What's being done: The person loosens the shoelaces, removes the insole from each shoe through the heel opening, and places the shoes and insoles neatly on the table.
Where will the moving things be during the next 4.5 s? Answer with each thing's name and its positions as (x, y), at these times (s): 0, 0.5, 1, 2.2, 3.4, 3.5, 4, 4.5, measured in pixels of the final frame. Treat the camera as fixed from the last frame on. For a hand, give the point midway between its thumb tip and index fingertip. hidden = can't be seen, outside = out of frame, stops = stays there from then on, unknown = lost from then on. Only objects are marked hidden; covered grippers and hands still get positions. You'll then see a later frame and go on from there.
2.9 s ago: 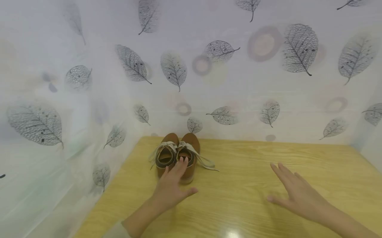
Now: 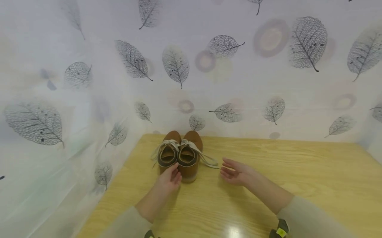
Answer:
brown leather shoe: (190, 155) (190, 155) (194, 155) (200, 158) (204, 168) (204, 168) (209, 173) (214, 177)
cream shoelace: (192, 146) (192, 146) (192, 146) (199, 148) (201, 156) (202, 156) (206, 160) (210, 165)
left hand: (177, 165) (181, 161) (188, 162) (197, 168) (196, 162) (196, 162) (201, 168) (206, 173)
right hand: (223, 162) (210, 163) (203, 160) (209, 166) (215, 178) (215, 179) (225, 179) (225, 187)

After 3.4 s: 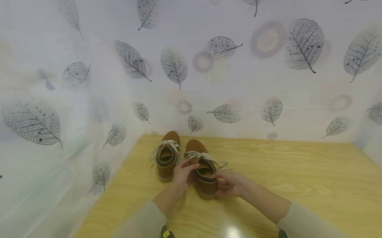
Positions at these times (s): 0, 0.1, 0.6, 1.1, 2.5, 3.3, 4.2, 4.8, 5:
brown leather shoe: (202, 168) (202, 169) (207, 173) (212, 177) (217, 188) (221, 191) (232, 196) stops
cream shoelace: (199, 156) (200, 157) (204, 161) (208, 165) (210, 176) (216, 181) (228, 185) stops
left hand: (194, 162) (195, 163) (199, 168) (204, 173) (203, 178) (210, 184) (222, 190) (220, 186) (217, 189)
right hand: (213, 178) (213, 179) (223, 179) (223, 187) (236, 192) (248, 187) (267, 193) stops

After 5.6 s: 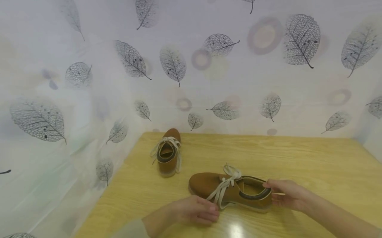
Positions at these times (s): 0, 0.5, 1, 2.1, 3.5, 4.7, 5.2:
cream shoelace: (227, 181) (227, 181) (227, 182) (220, 182) (215, 180) hidden hidden
left hand: (216, 210) (218, 206) (227, 204) (208, 188) (178, 178) unknown

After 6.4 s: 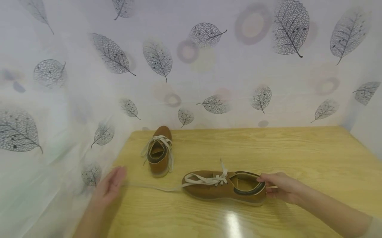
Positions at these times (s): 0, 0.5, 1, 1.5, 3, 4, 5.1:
cream shoelace: (194, 182) (194, 182) (194, 182) (194, 182) (211, 182) (204, 175) (196, 177)
left hand: (116, 169) (141, 162) (169, 156) (198, 157) (217, 162) (176, 148) (118, 161)

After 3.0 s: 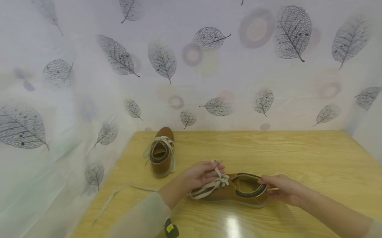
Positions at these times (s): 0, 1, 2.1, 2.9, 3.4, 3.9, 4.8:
cream shoelace: (213, 182) (207, 175) (200, 176) (201, 185) (201, 185) (201, 185) (222, 188)
left hand: (218, 164) (178, 149) (121, 161) (129, 178) (166, 180) (208, 184) (227, 186)

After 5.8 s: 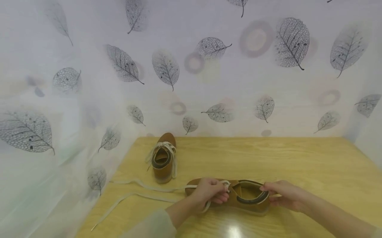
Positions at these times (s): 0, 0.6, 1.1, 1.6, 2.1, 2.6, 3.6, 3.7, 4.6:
cream shoelace: (223, 186) (224, 185) (221, 185) (223, 182) (226, 181) (224, 178) (217, 179) (213, 179) (201, 180)
left hand: (228, 190) (229, 191) (226, 192) (226, 189) (226, 189) (223, 185) (191, 170) (188, 169) (152, 169)

